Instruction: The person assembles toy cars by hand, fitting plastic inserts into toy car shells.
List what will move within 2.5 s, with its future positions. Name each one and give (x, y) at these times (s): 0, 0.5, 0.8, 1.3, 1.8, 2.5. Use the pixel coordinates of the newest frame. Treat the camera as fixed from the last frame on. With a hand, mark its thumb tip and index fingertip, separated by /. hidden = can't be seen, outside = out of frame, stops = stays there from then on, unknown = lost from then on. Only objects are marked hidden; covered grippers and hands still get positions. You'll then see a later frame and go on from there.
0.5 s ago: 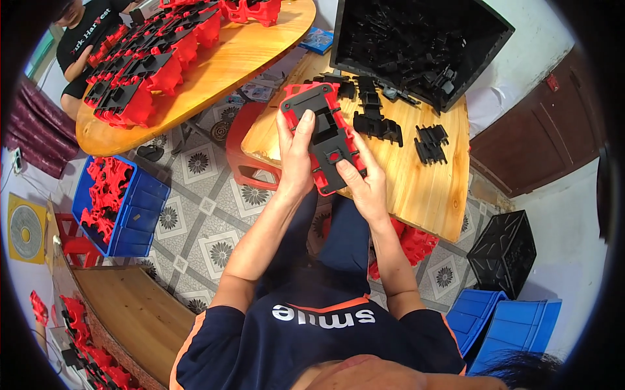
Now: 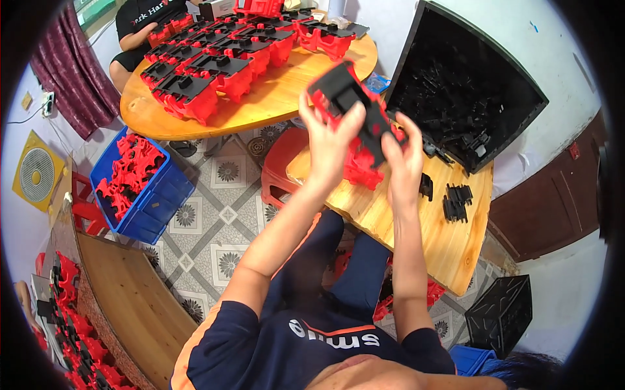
red toy car shell with black insert fitted: (353, 112) (330, 52) (333, 51) (333, 51) hidden hidden
empty red toy car shell: (361, 171) (361, 171) (361, 171) (375, 155) (403, 181) (388, 194)
black plastic insert: (425, 185) (425, 185) (425, 185) (425, 185) (425, 185) (426, 208)
left hand: (361, 108)/(310, 89) (345, 76)/(340, 50) (345, 63)/(337, 36) (361, 159)/(362, 145) (391, 198)/(372, 163) (377, 199)/(372, 166)
right hand: (388, 134)/(395, 118) (370, 44)/(361, 61) (455, 87)/(434, 87) (380, 180)/(382, 168) (394, 229)/(401, 211) (433, 206)/(432, 198)

